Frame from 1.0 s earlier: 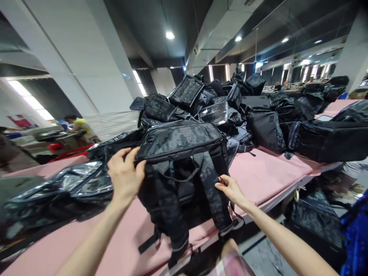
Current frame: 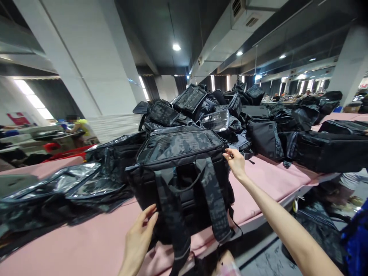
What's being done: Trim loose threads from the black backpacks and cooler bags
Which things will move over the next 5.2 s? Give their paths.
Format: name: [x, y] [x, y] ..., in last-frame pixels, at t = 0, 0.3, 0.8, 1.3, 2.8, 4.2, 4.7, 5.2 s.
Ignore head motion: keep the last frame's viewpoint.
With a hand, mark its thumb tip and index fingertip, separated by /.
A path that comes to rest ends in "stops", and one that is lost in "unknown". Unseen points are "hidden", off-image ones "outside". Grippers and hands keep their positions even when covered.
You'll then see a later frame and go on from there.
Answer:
black camouflage backpack: [181, 188] [180, 185] [174, 178] [171, 174] [176, 174] hidden [192, 175] [177, 228]
small thread snips: [229, 154] [237, 160] [231, 153] [235, 154] hidden hidden [243, 205] [237, 225]
left hand: [155, 212]/[152, 206] [142, 220]/[134, 217] [215, 155]/[216, 156] [217, 152]/[217, 155] [214, 147]/[212, 147] unknown
right hand: [226, 153]/[227, 151] [234, 156]/[232, 155] [226, 155]/[226, 151] [231, 153]/[227, 155] [231, 151]/[227, 150] unknown

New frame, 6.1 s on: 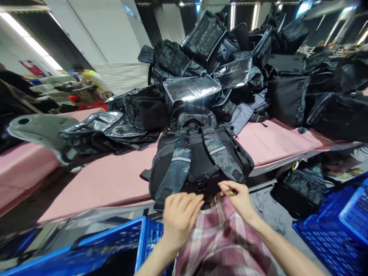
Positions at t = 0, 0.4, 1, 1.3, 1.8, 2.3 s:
small thread snips: [230, 190] [247, 180] [234, 167] [238, 168] [237, 172] [253, 153]
left hand: [196, 198]/[197, 192] [216, 181]/[217, 179] [221, 171]/[221, 172] [221, 172]/[221, 173] [227, 163]/[233, 165] [238, 159]/[238, 165]
right hand: [225, 183]/[221, 183] [239, 182]/[239, 177] [233, 169]/[232, 165] [234, 169]/[234, 166] [234, 168]/[227, 162] [244, 153]/[244, 149]

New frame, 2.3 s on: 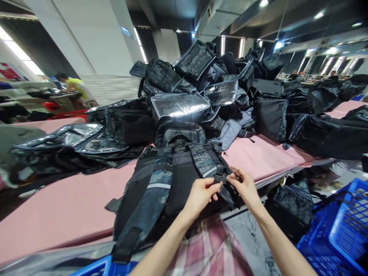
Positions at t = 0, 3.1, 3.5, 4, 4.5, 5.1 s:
black camouflage backpack: [173, 184] [172, 187] [173, 181] [210, 160] [184, 174] [173, 184]
small thread snips: [237, 177] [230, 186] [232, 184] [229, 188] [231, 184] [228, 187]
left hand: [221, 185]/[222, 191] [208, 195]/[211, 182] [211, 194]/[211, 178] unknown
right hand: [228, 177]/[228, 171] [222, 189]/[221, 189] [222, 189]/[221, 188] [222, 191]/[222, 189] [223, 188]/[222, 187] [221, 192]/[220, 193]

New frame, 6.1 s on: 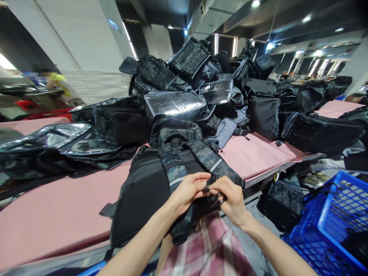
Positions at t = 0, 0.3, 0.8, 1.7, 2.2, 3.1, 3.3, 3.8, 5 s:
black camouflage backpack: [170, 180] [169, 183] [174, 173] [173, 175] [172, 176] [173, 179] [171, 180] [172, 178] [176, 176]
small thread snips: [221, 197] [234, 177] [239, 163] [237, 169] [237, 169] [239, 164] [238, 164] [237, 165] [234, 168]
left hand: [209, 183]/[211, 177] [214, 182]/[220, 176] [226, 169]/[228, 173] [222, 166]/[225, 164] [222, 168]/[226, 170] [225, 173]/[228, 166] [223, 168]/[225, 165] [219, 163]/[220, 165] [223, 163]/[224, 165]
right hand: [214, 189]/[207, 191] [225, 176]/[225, 182] [229, 164]/[231, 167] [233, 168]/[232, 167] [234, 168]/[232, 168] [229, 162]/[230, 169] [228, 167]/[228, 173] [233, 166]/[233, 164] [230, 166]/[229, 164]

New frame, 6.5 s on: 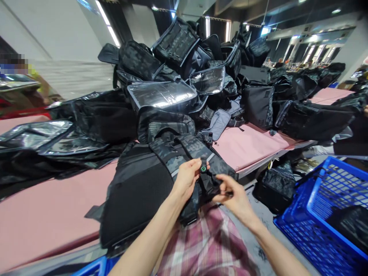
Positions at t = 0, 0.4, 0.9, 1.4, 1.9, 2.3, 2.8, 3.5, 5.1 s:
black camouflage backpack: [164, 180] [162, 184] [168, 179] [173, 176] [171, 176] [172, 176] [169, 174] [147, 180] [175, 153]
small thread snips: [227, 193] [243, 183] [237, 183] [241, 178] [239, 179] [233, 178] [262, 170] [168, 219] [221, 174]
left hand: [204, 161]/[203, 162] [178, 185]/[179, 175] [210, 187]/[211, 189] [218, 189]/[216, 205] [220, 175]/[220, 180] [218, 176]/[218, 183] [203, 233]/[220, 223] [134, 244]/[126, 247] unknown
right hand: [217, 187]/[218, 176] [237, 184]/[235, 187] [226, 185]/[223, 186] [233, 179]/[231, 172] [232, 181]/[231, 173] [228, 183]/[227, 178] [257, 173]/[257, 168] [170, 224]/[168, 215] [213, 178]/[214, 168]

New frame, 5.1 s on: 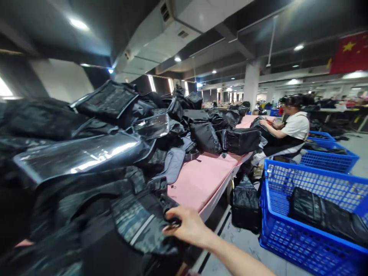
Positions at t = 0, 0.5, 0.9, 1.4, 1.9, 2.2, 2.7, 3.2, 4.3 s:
black camouflage backpack: [101, 230] [86, 263] outside outside outside outside outside outside outside
small thread snips: [174, 224] [181, 247] [188, 268] [192, 243] [173, 236] [163, 232] [146, 226] [139, 235] [129, 217]

